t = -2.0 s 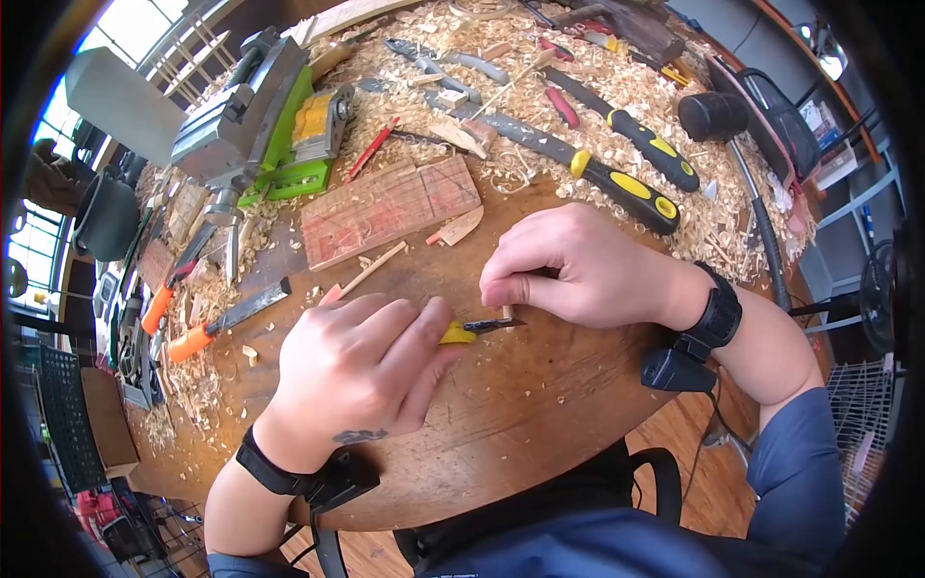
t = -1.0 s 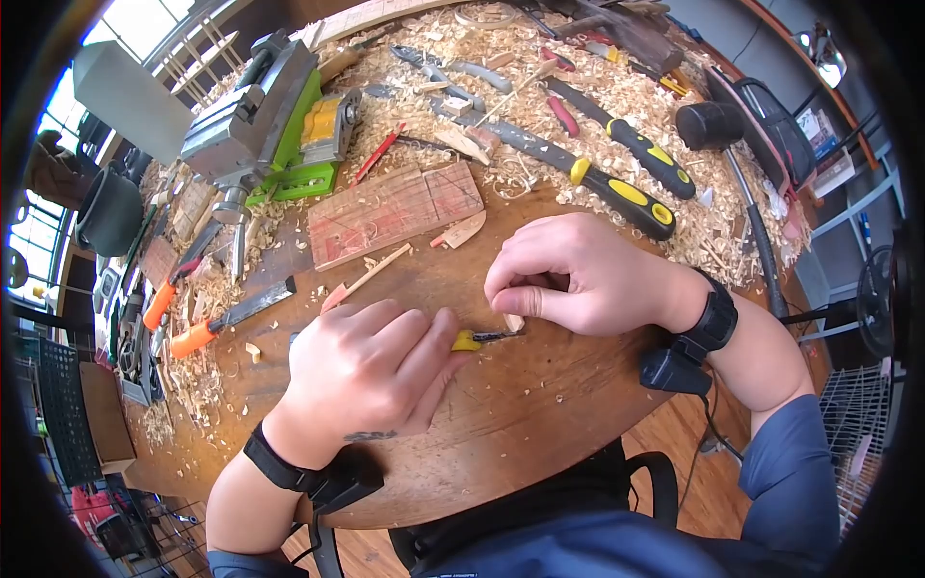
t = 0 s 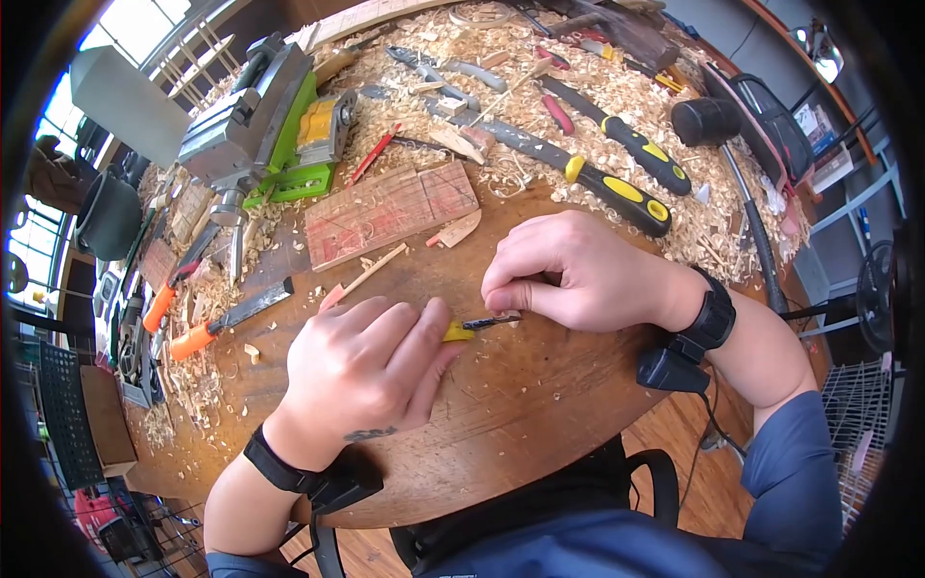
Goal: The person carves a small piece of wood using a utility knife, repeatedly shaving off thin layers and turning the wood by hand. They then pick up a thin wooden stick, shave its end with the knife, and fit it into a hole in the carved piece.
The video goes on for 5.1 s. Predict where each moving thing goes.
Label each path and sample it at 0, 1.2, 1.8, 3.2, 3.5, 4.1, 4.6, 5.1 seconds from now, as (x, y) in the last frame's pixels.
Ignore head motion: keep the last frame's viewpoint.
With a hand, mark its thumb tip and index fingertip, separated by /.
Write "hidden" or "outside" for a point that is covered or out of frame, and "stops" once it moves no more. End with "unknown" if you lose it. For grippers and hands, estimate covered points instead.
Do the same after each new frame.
yellow utility knife: (458, 331) (426, 321) (403, 291) (454, 364) (460, 360) (452, 362) (453, 366) (466, 361)
small carved wood piece: (512, 315) (493, 303) (500, 318) (523, 345) (520, 341) (516, 339) (526, 344) (527, 343)
left hand: (438, 343)/(437, 309) (412, 337)/(394, 311) (370, 358)/(375, 284) (414, 424)/(436, 331) (419, 417)/(441, 327) (413, 405)/(432, 330) (419, 416)/(438, 328) (417, 408)/(439, 341)
right hand: (499, 303)/(493, 299) (497, 311)/(491, 295) (506, 323)/(519, 318) (519, 357)/(533, 335) stops

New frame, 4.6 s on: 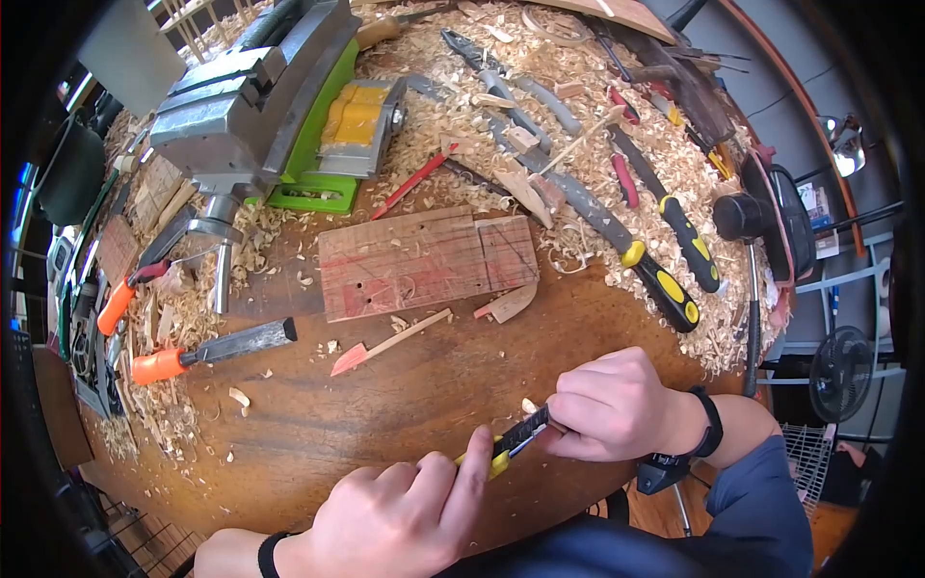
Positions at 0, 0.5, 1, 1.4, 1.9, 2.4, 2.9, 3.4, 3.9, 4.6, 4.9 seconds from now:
yellow utility knife: (499, 457) (507, 448) (507, 444) (494, 435) (497, 453) (496, 433) (495, 454) (487, 438) (499, 462) (486, 436) (486, 439)
small carved wood piece: (555, 425) (556, 424) (555, 422) (542, 417) (552, 422) (540, 416) (549, 425) (537, 417) (552, 428) (536, 421) (536, 412)
left hand: (453, 495)/(491, 423) (449, 486)/(481, 425) (452, 494)/(488, 423) (447, 479)/(471, 414) (440, 489)/(472, 428) (455, 475)/(472, 411) (441, 494)/(473, 429) (445, 476)/(466, 416) (455, 500)/(488, 430) (442, 481)/(469, 416) (447, 476)/(469, 410)

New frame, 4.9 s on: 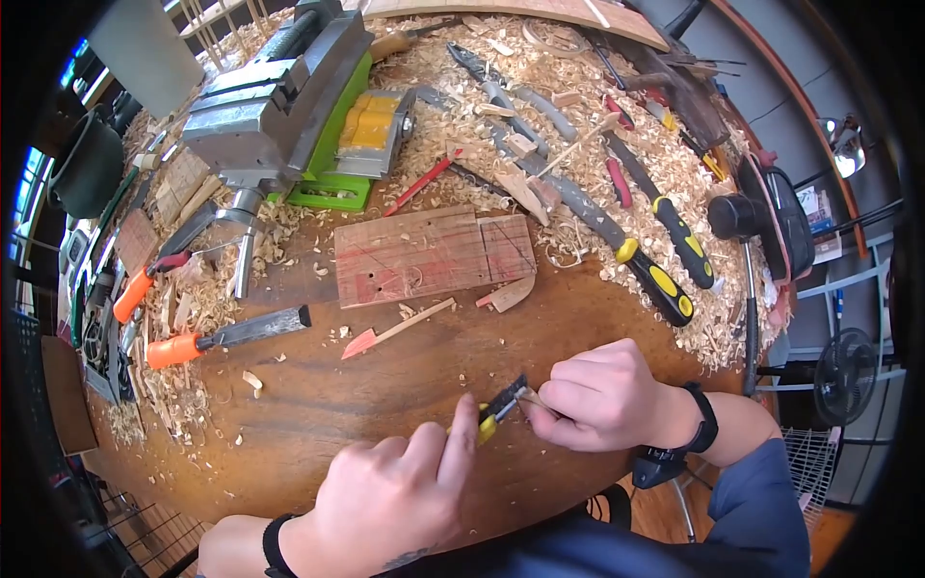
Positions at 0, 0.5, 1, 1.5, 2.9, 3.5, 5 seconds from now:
left hand: (448, 458)/(470, 393) (448, 470)/(475, 407) (459, 464)/(478, 401) (452, 475)/(477, 404) (450, 471)/(478, 410) (429, 469)/(461, 397) (446, 477)/(475, 411)

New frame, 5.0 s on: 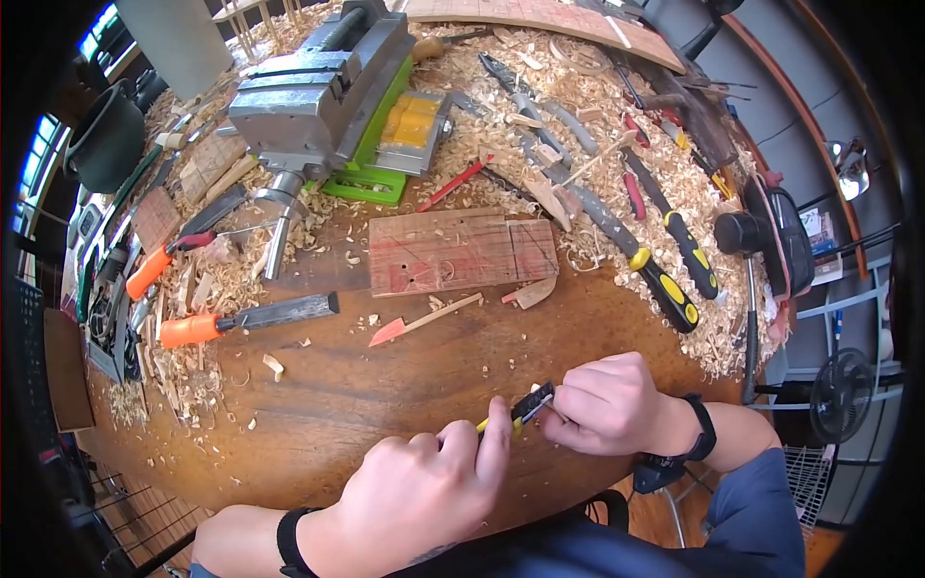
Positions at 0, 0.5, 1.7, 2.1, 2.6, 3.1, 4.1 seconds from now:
yellow utility knife: (516, 419) (516, 419) (511, 417) (493, 409) (500, 430) (505, 425) (509, 420)
left hand: (463, 466)/(496, 401) (466, 463)/(498, 402) (460, 464)/(491, 401) (450, 457)/(476, 397) (446, 470)/(489, 405) stops

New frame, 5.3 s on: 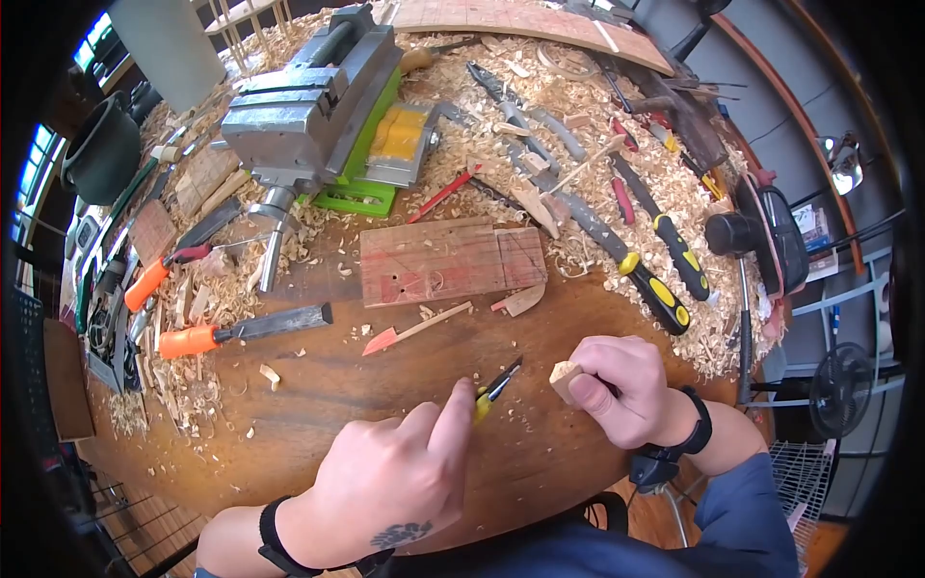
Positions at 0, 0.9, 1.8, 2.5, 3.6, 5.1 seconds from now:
yellow utility knife: (480, 403) (506, 461) (434, 370) (474, 382) (508, 374) (521, 394)
small carved wood piece: (567, 381) (568, 327) (544, 374) (552, 379) stops
left hand: (446, 445)/(462, 388) (480, 493)/(478, 475) (410, 409)/(407, 388) (470, 402)/(468, 363) (495, 388)/(519, 347) (498, 408)/(522, 371)
right hand: (556, 391)/(566, 383) (565, 358)/(562, 329) (547, 391)/(545, 373) (561, 375)/(561, 364) (568, 361)/(563, 369) (567, 367)/(563, 367)

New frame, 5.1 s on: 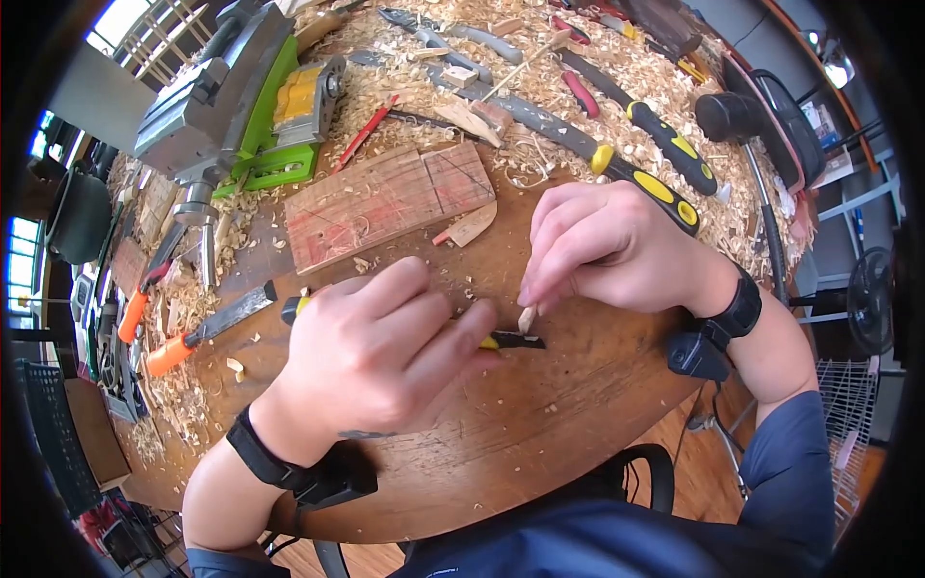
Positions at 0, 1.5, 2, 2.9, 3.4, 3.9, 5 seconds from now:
yellow utility knife: (488, 341) (482, 330) (464, 332) (499, 341) (464, 327) (478, 329) (475, 332)
left hand: (467, 362)/(480, 312) (463, 352)/(476, 305) (446, 351)/(449, 299) (464, 356)/(491, 311) (442, 347)/(450, 294) (455, 349)/(471, 300) (453, 351)/(459, 304)

